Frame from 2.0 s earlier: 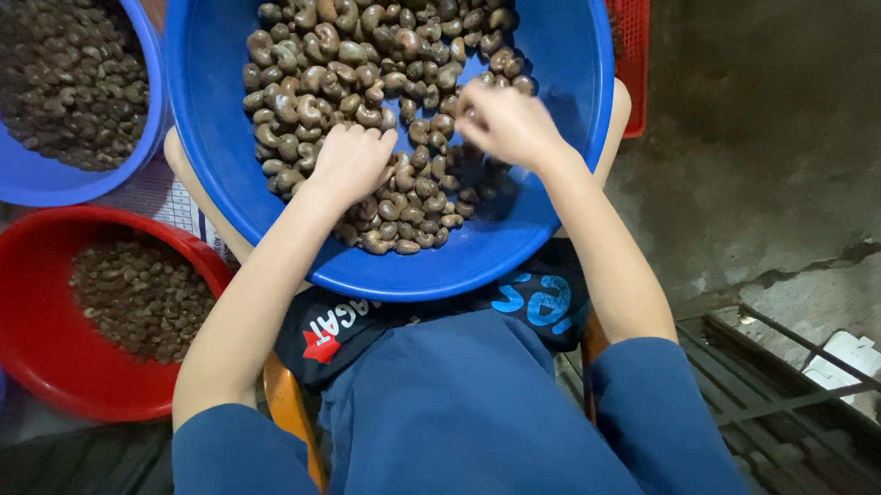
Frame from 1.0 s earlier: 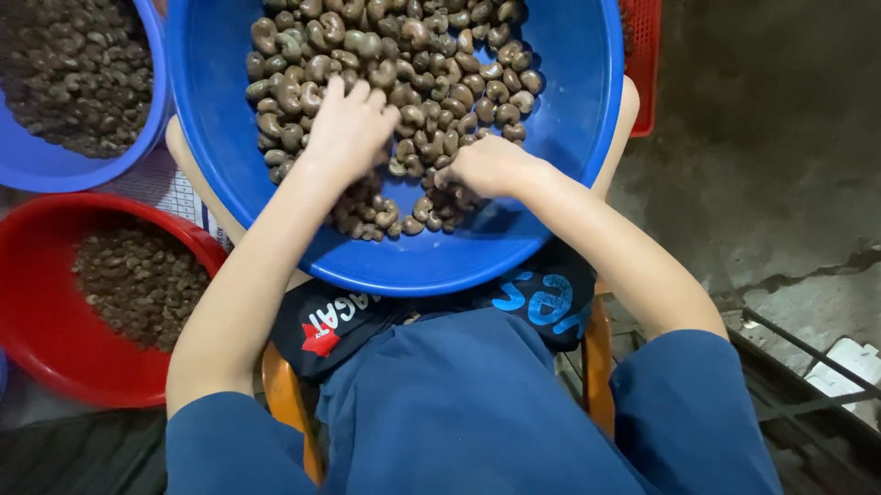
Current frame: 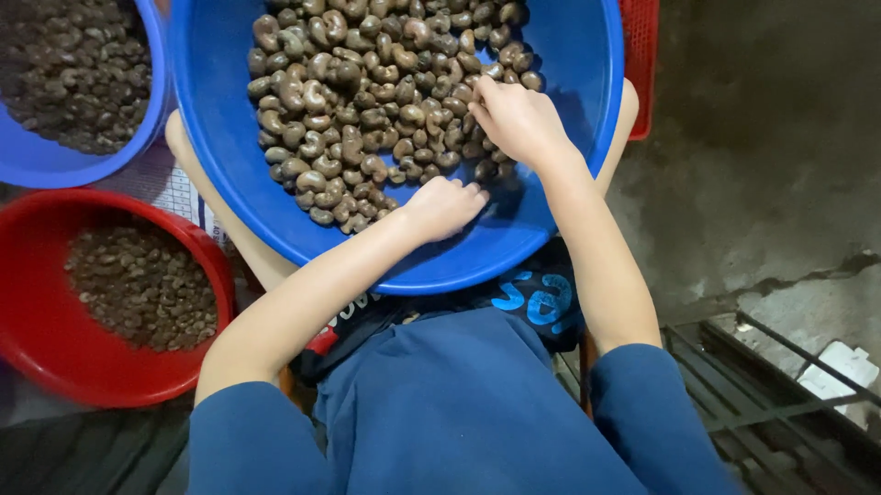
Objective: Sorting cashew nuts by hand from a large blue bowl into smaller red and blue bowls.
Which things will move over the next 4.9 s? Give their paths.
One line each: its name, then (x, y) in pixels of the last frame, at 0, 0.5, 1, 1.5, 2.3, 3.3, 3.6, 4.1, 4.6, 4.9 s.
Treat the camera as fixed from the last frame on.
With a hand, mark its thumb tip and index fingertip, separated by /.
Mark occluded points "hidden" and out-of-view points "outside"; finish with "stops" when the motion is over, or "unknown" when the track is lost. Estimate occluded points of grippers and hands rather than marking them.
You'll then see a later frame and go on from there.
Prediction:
pile of brown cashew nuts: (385, 96) (381, 97) (396, 115) (395, 106) (406, 104) (404, 104) (400, 106) (403, 103) (406, 97) (410, 91)
handful of cashew nuts: hidden (538, 103) (662, 98) hidden hidden hidden hidden hidden hidden hidden
handful of cashew nuts: hidden hidden hidden hidden hidden hidden hidden hidden (274, 86) (272, 114)
left hand: (470, 203)/(472, 197) (541, 108)/(551, 54) (360, 245)/(356, 238) (338, 156)/(333, 141) (345, 194)/(351, 174) (369, 215)/(361, 205) (356, 171)/(356, 166) (394, 195)/(380, 189) (254, 68)/(287, 93) (262, 67)/(279, 100)
right hand: (478, 106)/(487, 98) (567, 48)/(532, 67) (689, 67)/(710, 64) (412, 182)/(407, 169) (374, 191)/(347, 179) (434, 191)/(414, 185) (457, 196)/(453, 184) (458, 219)/(463, 219) (313, 112)/(315, 91) (373, 199)/(336, 186)

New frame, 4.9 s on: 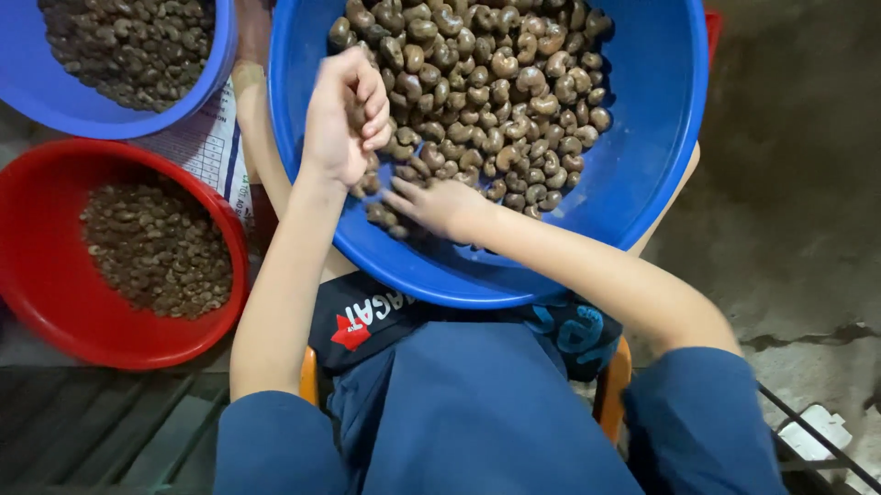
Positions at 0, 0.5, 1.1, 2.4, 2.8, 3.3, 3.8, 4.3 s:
pile of brown cashew nuts: (475, 103) (475, 108) (476, 110) (487, 109) (472, 110) (492, 116) (482, 111) (492, 110)
left hand: (358, 62)/(367, 97) (356, 125)/(360, 60) (452, 228)/(447, 207) (451, 219)/(445, 206) (372, 58)/(367, 17) (460, 196)/(453, 179) (410, 47)/outside (451, 144)/(453, 116)
right hand: (416, 203)/(382, 185) (457, 126)/(405, 87) (517, 156)/(459, 147) (488, 104)/(478, 56) (460, 223)/(438, 184) (550, 115)/(544, 80) (484, 213)/(489, 186) (529, 172)/(507, 136)

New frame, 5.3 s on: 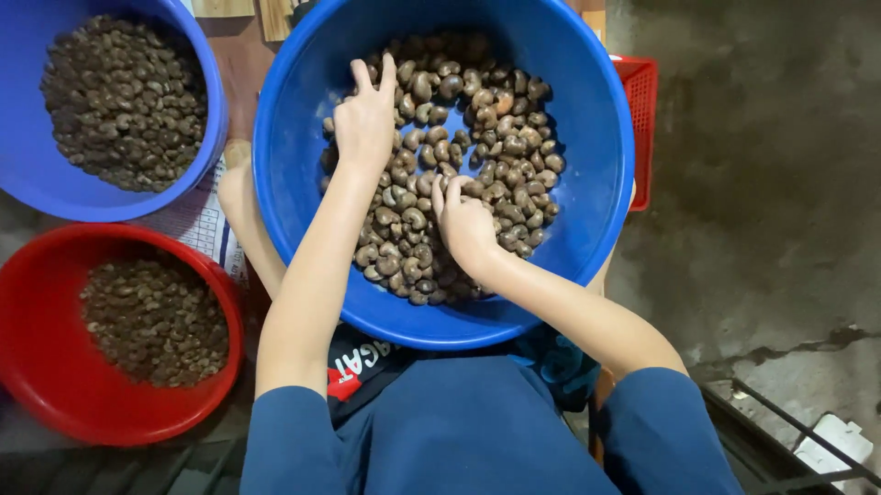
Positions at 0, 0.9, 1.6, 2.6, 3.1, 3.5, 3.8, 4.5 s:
pile of brown cashew nuts: (443, 165) (440, 167) (447, 173) (446, 175) (436, 181) (440, 177) (437, 169) (429, 175)
left hand: (374, 101)/(381, 55) (439, 212)/(442, 195) (495, 244)/(510, 233) (529, 165)/(532, 140) (434, 196)/(436, 188) (398, 170)/(390, 150) (400, 172)/(389, 156) (397, 177)/(386, 161)
right hand: (458, 204)/(444, 172) (476, 102)/(446, 48) (486, 258)/(463, 235) (716, 156)/(740, 137) (501, 168)/(516, 122) (418, 211)/(439, 167) (384, 252)/(392, 209) (450, 209)/(472, 176)

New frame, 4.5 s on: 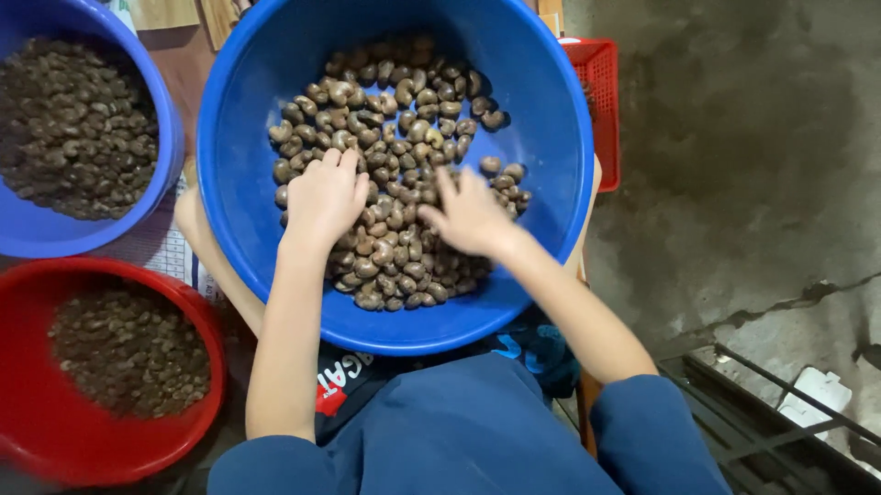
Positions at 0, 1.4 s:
left hand: (363, 178)/(351, 163) (449, 289)/(462, 258)
right hand: (420, 204)/(440, 169) (452, 131)/(451, 111)

